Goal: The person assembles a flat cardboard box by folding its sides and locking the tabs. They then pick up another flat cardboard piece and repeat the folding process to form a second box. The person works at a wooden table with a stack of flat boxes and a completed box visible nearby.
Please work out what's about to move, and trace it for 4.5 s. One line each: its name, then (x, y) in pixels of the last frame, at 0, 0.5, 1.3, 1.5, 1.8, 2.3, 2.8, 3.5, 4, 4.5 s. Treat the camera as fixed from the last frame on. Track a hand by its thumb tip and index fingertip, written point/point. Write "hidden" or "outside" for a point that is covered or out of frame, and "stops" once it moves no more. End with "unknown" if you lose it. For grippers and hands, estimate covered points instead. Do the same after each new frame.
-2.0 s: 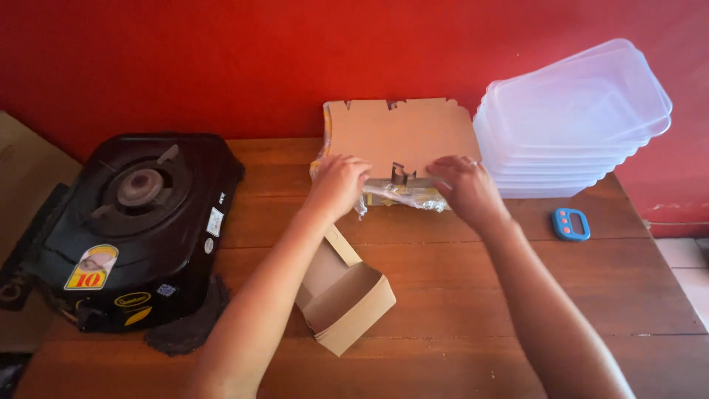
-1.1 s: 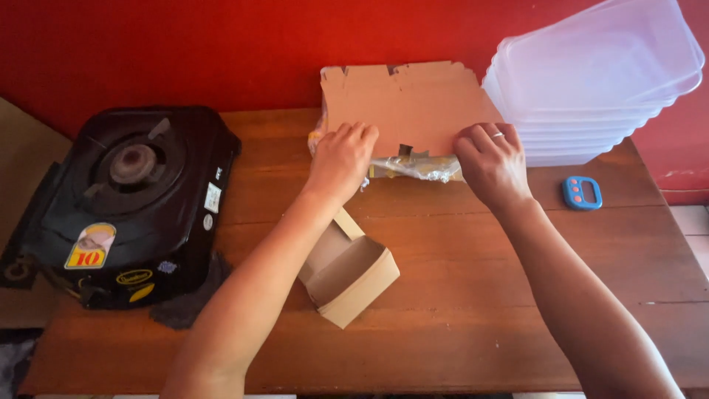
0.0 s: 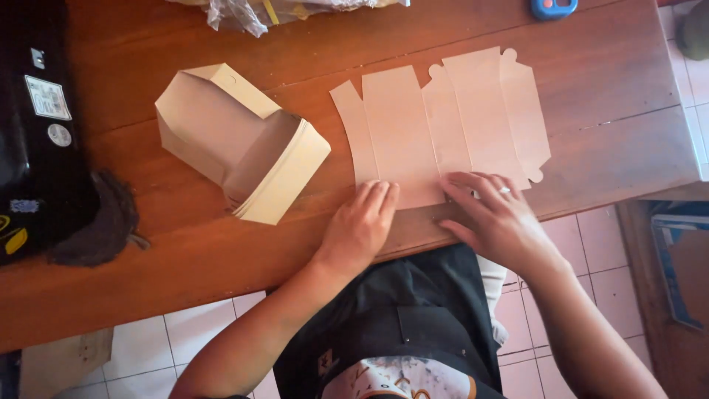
brown die-cut cardboard box blank: (445, 131) (440, 123) (436, 128) (440, 126) (441, 121) (442, 114) (449, 118) (445, 146) stops
nested stack of folded cardboard boxes: (241, 144) (241, 144) (241, 144) (241, 144) (241, 144) (241, 144) (223, 131) (179, 124) stops
left hand: (386, 204)/(395, 190) (397, 186)/(372, 185) (346, 199)/(355, 169) (347, 202)/(361, 180) (355, 204)/(363, 191) (367, 178)/(353, 176) (360, 176)/(331, 152) (349, 159)/(322, 125) (355, 161)/(358, 149) (364, 180)/(359, 153)
right hand: (444, 218)/(444, 185) (429, 181)/(428, 148) (432, 184)/(436, 127) (408, 193)/(404, 139) (413, 177)/(407, 150) (379, 179)/(376, 147) (385, 179)/(378, 129) (386, 223)/(386, 194) (382, 223)/(382, 189) (383, 170)/(361, 147)

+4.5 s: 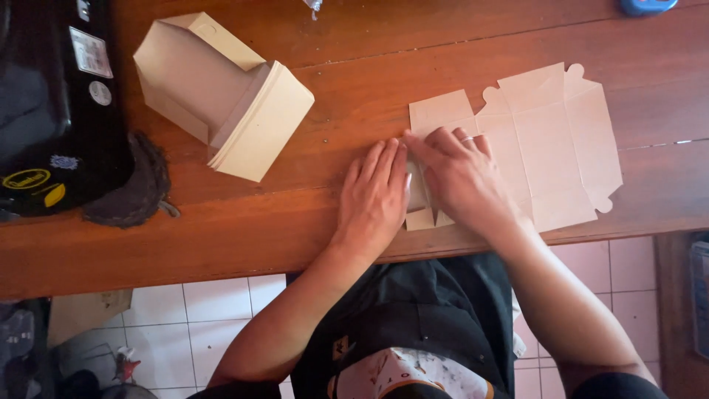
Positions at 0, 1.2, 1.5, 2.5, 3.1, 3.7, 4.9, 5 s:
brown die-cut cardboard box blank: (506, 153) (503, 169) (505, 176) (509, 180) (506, 176) (503, 174) (425, 198) (426, 199)
left hand: (406, 177)/(405, 148) (415, 152)/(411, 103) (417, 153)/(424, 135) (422, 175)/(440, 147) (422, 171)/(440, 144) (454, 174)/(443, 141) (385, 169)/(364, 159) (385, 170)/(365, 161)
right hand: (427, 168)/(406, 140) (458, 131)/(457, 100) (454, 132)/(457, 131) (505, 135)/(497, 93) (484, 157)/(490, 130) (497, 149)/(505, 112) (462, 165)/(481, 116) (461, 163)/(483, 127)

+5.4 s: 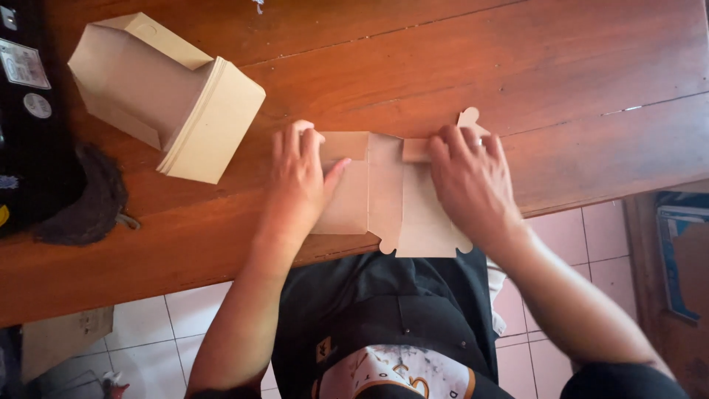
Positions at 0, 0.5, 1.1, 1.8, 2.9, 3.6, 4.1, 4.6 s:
brown die-cut cardboard box blank: (388, 186) (389, 189) (386, 196) (382, 192) (383, 179) (385, 182) (381, 173) (379, 171)
left hand: (347, 163)/(320, 147) (431, 178)/(413, 145) (439, 199)/(424, 158) (447, 190)/(425, 156) (420, 225)/(422, 226) (447, 238)/(460, 211) (399, 221)/(407, 216) (419, 217)/(414, 202)
right hand: (433, 160)/(435, 151) (430, 172)/(431, 153) (469, 144)/(476, 79) (464, 158)/(471, 131) (458, 221)/(458, 216) (480, 221)/(516, 195) (438, 241)/(440, 208) (422, 213)/(440, 161)

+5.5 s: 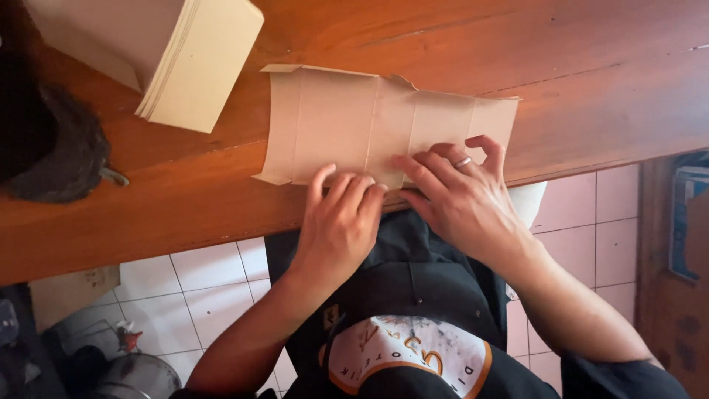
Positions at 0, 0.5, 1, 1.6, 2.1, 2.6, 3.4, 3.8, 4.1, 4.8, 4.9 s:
brown die-cut cardboard box blank: (390, 135) (388, 134) (385, 129) (400, 114) (419, 112) (426, 98) (430, 95) (429, 121) (428, 130) (434, 69) (435, 64)
left hand: (377, 191)/(380, 198) (383, 187)/(379, 188) (341, 194)/(358, 175) (363, 229)/(356, 210) (367, 204)/(370, 190) (399, 181)/(381, 180) (380, 163)/(359, 144) (311, 159)/(384, 150) (368, 191)/(370, 165) (402, 140)/(338, 107) (406, 121)/(334, 99)
right hand: (402, 189)/(398, 160) (390, 183)/(395, 124) (414, 206)/(429, 202) (469, 157)/(497, 115) (449, 243)/(468, 190) (476, 174)/(469, 171) (477, 176)/(503, 143) (503, 209)/(505, 214) (498, 213)/(470, 160) (454, 134)/(513, 120) (449, 127)/(514, 116)

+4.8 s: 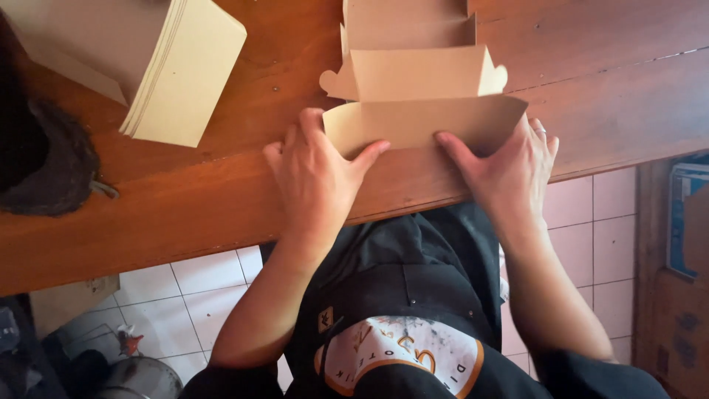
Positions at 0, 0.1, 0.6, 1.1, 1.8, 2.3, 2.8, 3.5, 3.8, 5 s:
brown die-cut cardboard box blank: (417, 80) (416, 75) (410, 72) (416, 135) (410, 153) (406, 137) (407, 59) (426, 94) (398, 182) (404, 195)
left hand: (387, 149)/(322, 118) (389, 132)/(318, 111) (383, 121)/(303, 69) (333, 217)/(336, 118) (318, 151)/(355, 144) (360, 167)/(355, 141) (403, 114)/(327, 101) (321, 146)/(328, 153) (297, 95)/(282, 77) (344, 151)/(354, 134)
right hand: (440, 142)/(497, 128) (433, 135)/(498, 124) (461, 128)/(515, 121) (496, 172)/(497, 195) (486, 155)/(458, 133) (482, 172)/(454, 132) (416, 108)/(482, 104) (482, 132)/(493, 137) (538, 110)/(532, 130) (448, 129)/(435, 113)

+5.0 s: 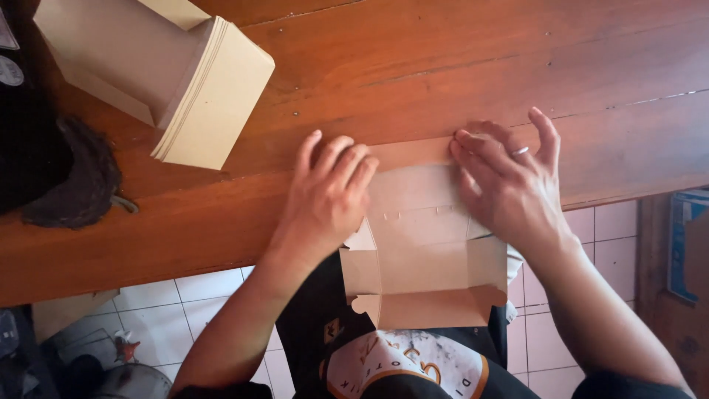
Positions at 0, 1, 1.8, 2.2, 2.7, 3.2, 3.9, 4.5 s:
brown die-cut cardboard box blank: (421, 227) (429, 232) (460, 127) (427, 160) (394, 191) (417, 170) (383, 154) (376, 178)
left hand: (362, 180)/(372, 164) (362, 176)/(348, 167) (410, 203)/(405, 186) (436, 216)/(435, 210) (431, 228)/(428, 218) (422, 218)/(424, 215) (413, 191)/(428, 185) (417, 202)/(421, 189)
right hand: (463, 162)/(451, 148) (485, 153)/(505, 113) (476, 202)/(501, 165) (440, 205)/(453, 190) (481, 248)/(453, 228) (483, 214)/(451, 212) (402, 252)/(428, 202) (451, 251)/(454, 224)

